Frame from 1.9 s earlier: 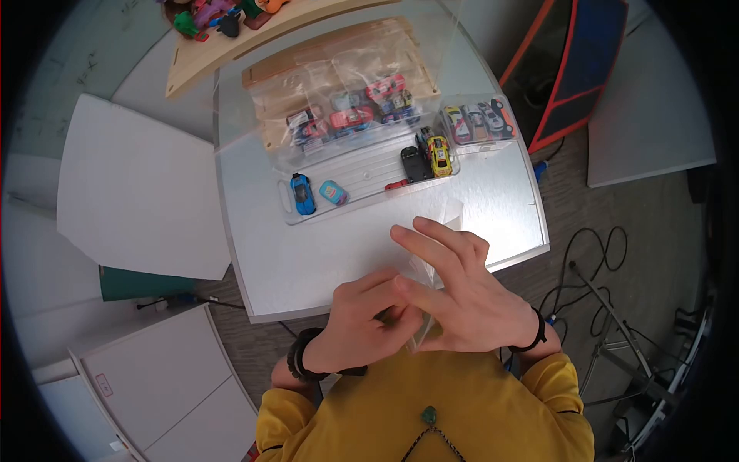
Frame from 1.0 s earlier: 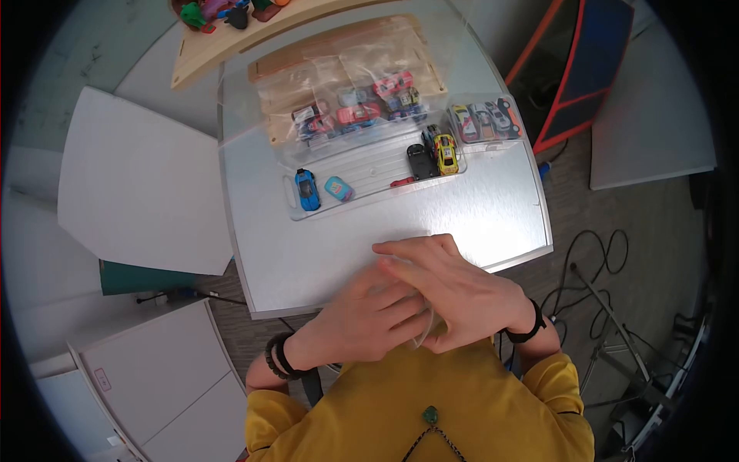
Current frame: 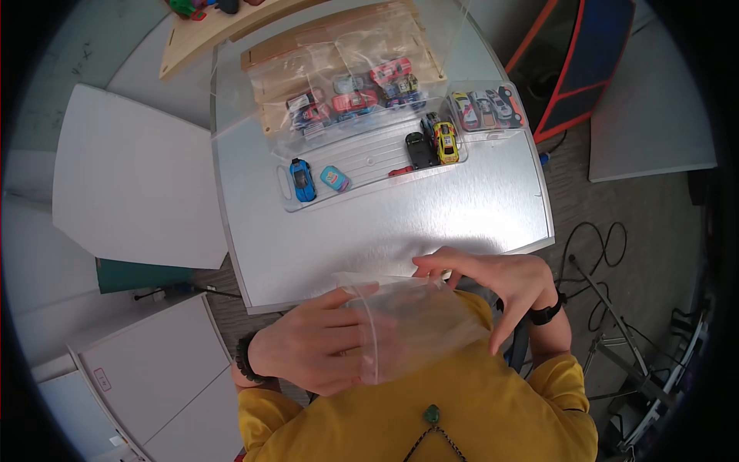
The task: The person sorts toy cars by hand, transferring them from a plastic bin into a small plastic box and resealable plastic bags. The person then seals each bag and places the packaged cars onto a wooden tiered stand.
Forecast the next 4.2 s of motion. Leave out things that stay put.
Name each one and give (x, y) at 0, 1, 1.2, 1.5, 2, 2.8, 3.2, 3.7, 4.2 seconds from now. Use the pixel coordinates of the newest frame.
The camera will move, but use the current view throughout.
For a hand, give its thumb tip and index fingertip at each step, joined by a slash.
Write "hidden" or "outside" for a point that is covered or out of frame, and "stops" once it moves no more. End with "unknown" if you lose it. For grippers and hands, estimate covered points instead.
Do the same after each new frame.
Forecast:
clear resealable plastic bag: (413, 326) (408, 228) (427, 247) (449, 269) (468, 254) (486, 224) (498, 225) (488, 222) (472, 220)
yellow toy race car: (446, 142) (446, 142) (446, 142) (446, 142) (446, 142) (446, 142) (445, 137) (416, 208) (363, 235)
left hand: (380, 365)/(386, 359) (323, 230)/(362, 236) (392, 274)/(412, 249) (434, 342)/(459, 324) (432, 321)/(431, 311) (434, 163)/(438, 132) (451, 153)/(441, 122) (407, 230)/(404, 194) (359, 243)/(351, 228)
right hand: (492, 357)/(417, 260) (478, 234)/(466, 223) (458, 280)/(500, 223) (452, 360)/(406, 282) (444, 321)/(400, 248) (460, 275)/(457, 187) (465, 274)/(475, 189) (462, 266)/(472, 175) (449, 263)/(454, 171)

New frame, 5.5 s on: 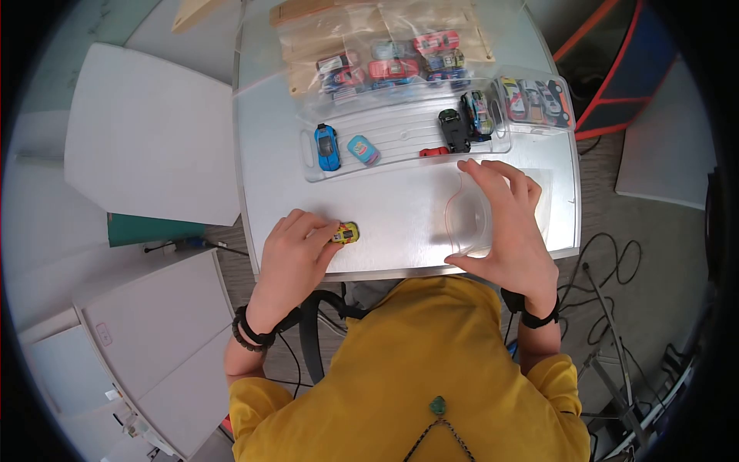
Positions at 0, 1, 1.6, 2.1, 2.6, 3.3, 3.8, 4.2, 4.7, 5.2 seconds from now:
clear resealable plastic bag: (487, 215) (491, 225) (491, 220) (481, 213) (484, 213) (488, 214) (493, 213) (492, 210) (495, 217) (504, 205)
yellow toy race car: (342, 233) (413, 233) (424, 229) (429, 211) (438, 223) hidden hidden (469, 220) (488, 216) (505, 212)
left hand: (336, 247)/(336, 228) (405, 245)/(412, 224) (436, 238)/(426, 215) (436, 221)/(415, 210) (424, 225)/(420, 210) (437, 244)/(444, 227) (439, 252)/(446, 245) (426, 245)/(461, 235) (427, 261)/(467, 247) (460, 245)/(476, 227)
right hand: (462, 256)/(466, 163) (459, 265)/(467, 173) (437, 256)/(434, 175) (435, 249)/(425, 167) (436, 247)/(429, 165) (437, 251)/(423, 175) (442, 252)/(428, 176) (468, 253)/(446, 174) (460, 254)/(441, 178) (460, 255)/(449, 186)

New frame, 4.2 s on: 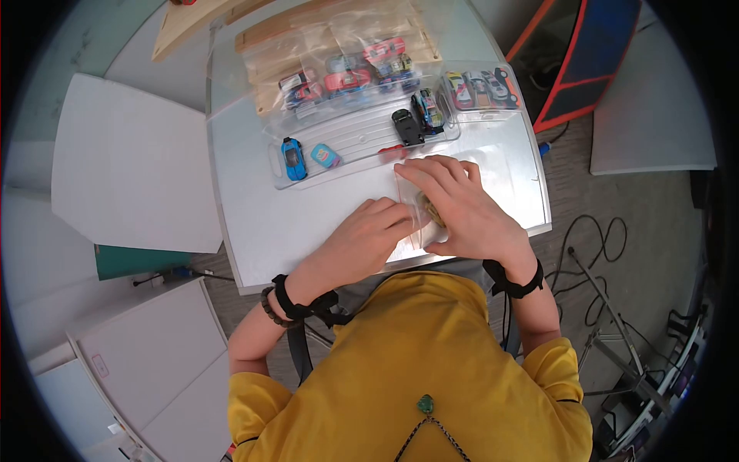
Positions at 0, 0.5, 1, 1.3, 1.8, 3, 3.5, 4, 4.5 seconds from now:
clear resealable plastic bag: (453, 196) (457, 202) (464, 190) (466, 195) (474, 194) (474, 191) (474, 190) (474, 189) (470, 195)
yellow toy race car: (432, 209) (446, 203) (459, 198) (466, 195) (478, 196) (501, 189) (500, 180) (501, 174) (504, 189)
left hand: (394, 239)/(426, 224) (397, 253)/(433, 235) (428, 234)/(442, 216) (433, 230)/(461, 213) (446, 223)/(481, 206) (460, 219)/(499, 203) (459, 216)/(502, 204) (452, 215)/(503, 208) (448, 227)/(475, 216)
right hand: (437, 242)/(402, 166) (429, 243)/(397, 171) (428, 244)/(403, 175) (506, 181)/(518, 147) (520, 171)/(518, 160) (528, 178)/(520, 165) (518, 206)/(522, 168) (524, 196)/(524, 168) (462, 242)/(442, 166)

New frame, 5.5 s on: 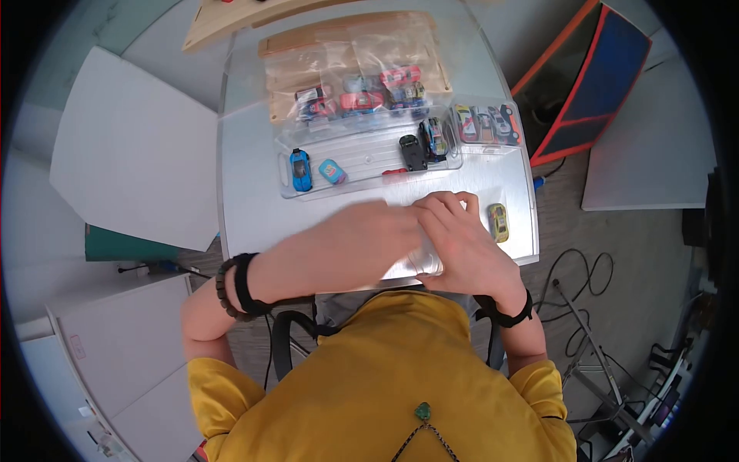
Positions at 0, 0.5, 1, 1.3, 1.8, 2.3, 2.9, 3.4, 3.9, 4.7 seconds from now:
clear resealable plastic bag: (456, 229) (464, 234) (467, 233) (464, 232) (465, 226) (452, 224) (440, 222) stops
dark blue patterned toy car: (435, 137) (441, 148) (442, 145) (443, 144) (365, 238) (381, 242) (298, 245) (363, 239) (388, 230) hidden
left hand: (388, 258)/(406, 250) (417, 149)/(447, 140) (424, 149)/(437, 145) (423, 143)/(442, 135) (351, 253)/(362, 231) (373, 259)/(382, 241) (296, 260)/(296, 236) (366, 255)/(360, 228) (395, 244)/(381, 238) (395, 240)/(395, 234)
right hand: (427, 271)/(407, 211) (426, 275)/(411, 213) (427, 274)/(416, 210) (427, 274)/(414, 207) (430, 262)/(424, 196) (418, 262)/(407, 197) (408, 259)/(392, 197) (407, 262)/(392, 198) (395, 260)/(384, 198) (393, 259)/(383, 197)

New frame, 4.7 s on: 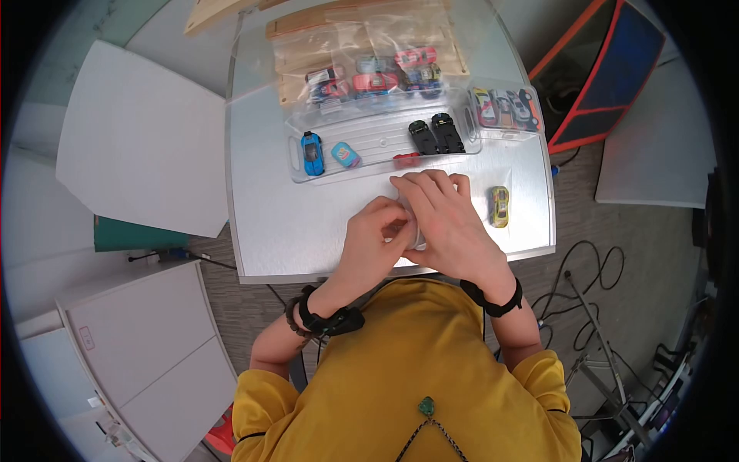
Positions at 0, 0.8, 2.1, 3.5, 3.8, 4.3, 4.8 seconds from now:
clear resealable plastic bag: (456, 211) (456, 214) (468, 205) (460, 214) (465, 223) (468, 222) (478, 227)
yellow toy race car: (499, 206) (495, 206) (484, 205) hidden (513, 213) stops
dark blue patterned toy car: hidden (453, 221) (538, 210) (523, 216) stops
left hand: (410, 226)/(411, 220) (402, 262)/(432, 237) (433, 274)/(472, 234) (424, 261)/(458, 243) (413, 270)/(432, 263) (387, 208)/(411, 205) (412, 148)/(432, 146)
right hand: (408, 246)/(398, 181) (498, 215)/(514, 174) (522, 206)/(519, 188) (482, 251)/(500, 203) (433, 268)/(408, 194) (436, 262)/(421, 190) (442, 266)/(432, 196)

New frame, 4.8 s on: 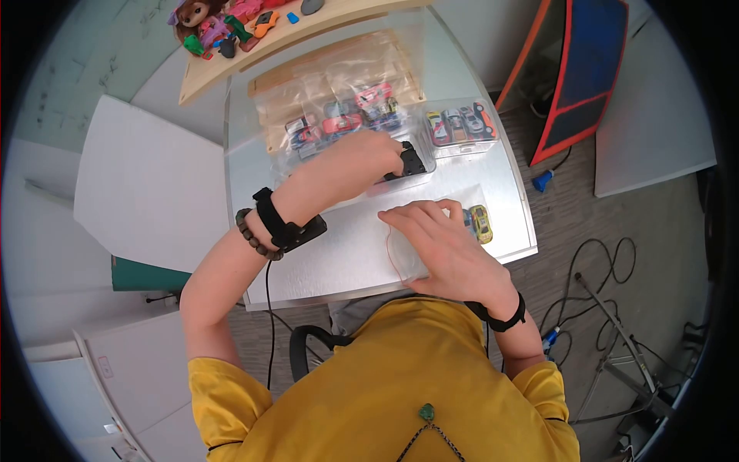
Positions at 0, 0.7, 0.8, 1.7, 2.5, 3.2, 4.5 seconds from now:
clear resealable plastic bag: (436, 237) (437, 232) (436, 229) (422, 227) (414, 232) stops
green toy car with black underside: (393, 169) (366, 218) (353, 242) (318, 241) (322, 235) (363, 244) (350, 243)
left hand: (376, 177)/(394, 172) (358, 225)/(360, 205) (349, 249)/(352, 230) (316, 251)/(325, 236) (320, 244)/(320, 222) (360, 254)/(359, 223) (369, 248)/(337, 248)
right hand: (412, 278)/(385, 214) (417, 269)/(394, 207) (418, 265)/(394, 205) (410, 262)/(385, 198) (404, 265)/(377, 201) (408, 265)/(380, 201) (400, 263)/(375, 202)

